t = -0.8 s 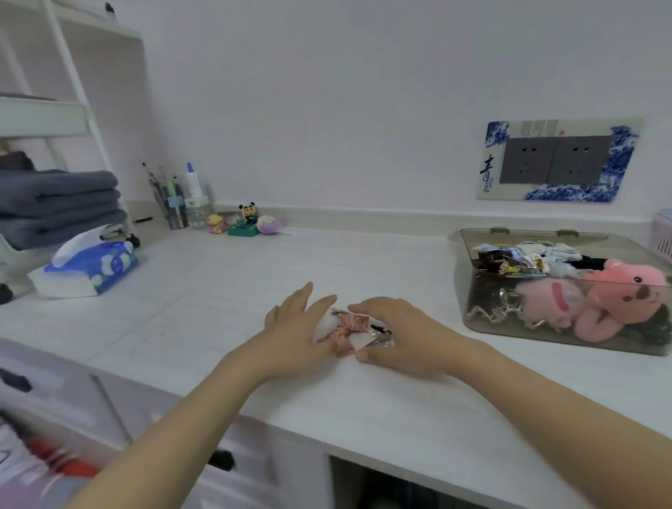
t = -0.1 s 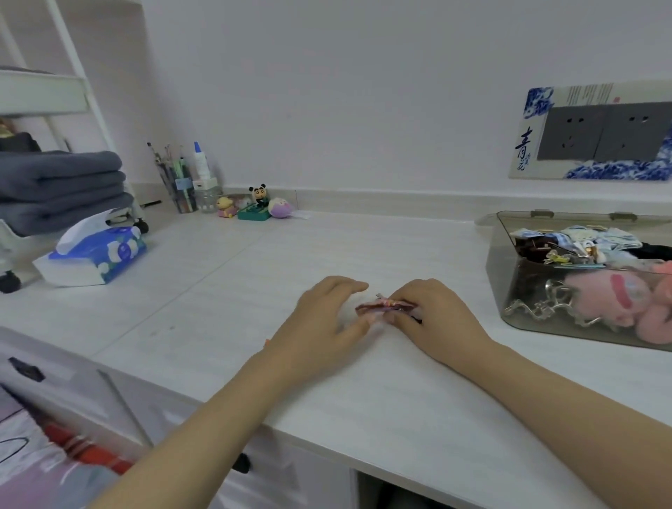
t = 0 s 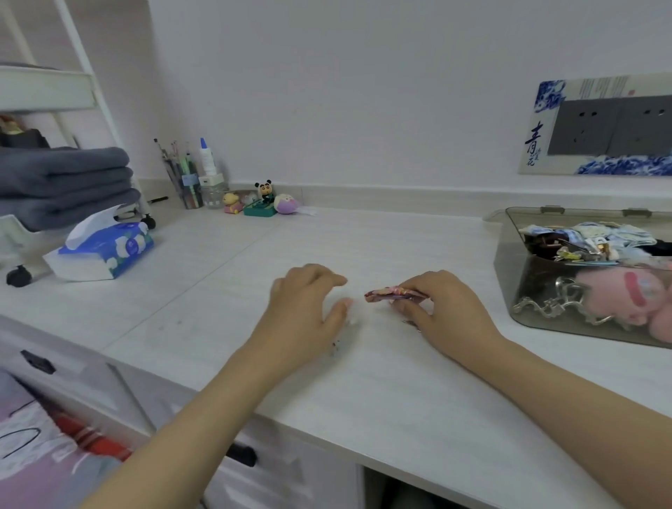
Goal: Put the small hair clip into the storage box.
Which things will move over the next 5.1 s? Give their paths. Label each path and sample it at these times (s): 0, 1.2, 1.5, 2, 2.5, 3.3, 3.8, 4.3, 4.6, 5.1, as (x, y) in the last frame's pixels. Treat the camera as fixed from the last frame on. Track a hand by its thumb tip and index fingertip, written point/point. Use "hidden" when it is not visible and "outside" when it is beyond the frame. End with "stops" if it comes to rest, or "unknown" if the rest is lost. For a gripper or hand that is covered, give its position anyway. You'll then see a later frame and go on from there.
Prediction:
pink patterned hair clips: (394, 295) (434, 292) (421, 283) (398, 284) (433, 269) (426, 309) (442, 292) (619, 218) outside (645, 239)
translucent white hair clip: hidden (383, 315) (381, 305) (352, 292) (362, 277) (371, 277) (372, 278) (517, 233) (625, 199) (586, 240)
left hand: (352, 295)/(349, 272) (383, 327)/(389, 310) (386, 315)/(388, 298) (349, 297)/(352, 283) (361, 288)/(366, 287) (374, 270)/(368, 290) (377, 270)/(369, 291) (534, 224)/(518, 251) (640, 192)/(605, 219) (600, 226)/(591, 231)
right hand: (397, 294)/(391, 288) (424, 293)/(426, 295) (410, 290)/(422, 298) (389, 302)/(413, 296) (423, 282)/(430, 296) (417, 307)/(434, 298) (433, 300)/(453, 311) (587, 243)/(633, 260) outside (636, 248)/(657, 248)

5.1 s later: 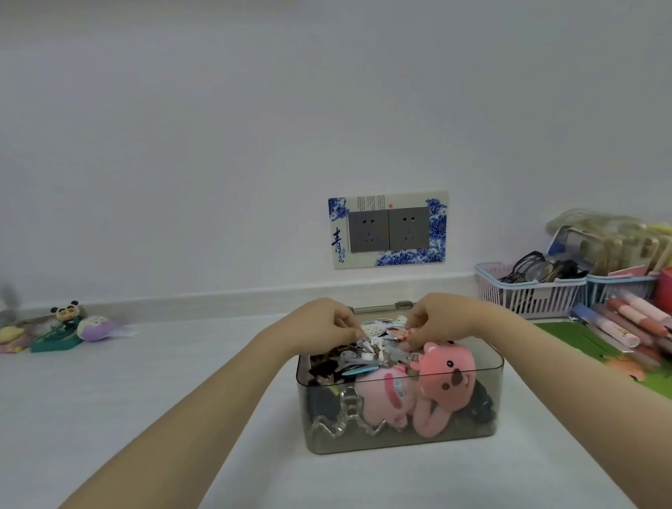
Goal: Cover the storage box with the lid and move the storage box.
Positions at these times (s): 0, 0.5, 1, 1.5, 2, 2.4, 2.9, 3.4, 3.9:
translucent white hair clip: (362, 342) (326, 376) (326, 376) (326, 376) (326, 376) (326, 376) hidden hidden hidden
translucent gray storage box: (399, 390) (399, 390) (399, 390) (399, 390) (399, 390) (399, 390) (349, 314) stops
translucent hinged box lid: (381, 314) (381, 314) (373, 316) (365, 260) (379, 293) (364, 274) (352, 280) (348, 299) (345, 296)
left hand: (365, 330)/(363, 334) (333, 290)/(334, 292) (314, 302)/(310, 307) (298, 280)/(306, 281) (256, 291)/(296, 299) (260, 281)/(294, 281) (266, 261)/(289, 275) (291, 282)/(286, 284) (297, 286)/(283, 286)
right hand: (395, 345)/(409, 343) (423, 289)/(420, 279) (421, 286)/(426, 291) (447, 265)/(432, 275) (498, 264)/(455, 298) (451, 262)/(424, 278) (409, 258)/(388, 272) (396, 279)/(396, 273) (394, 270)/(401, 268)

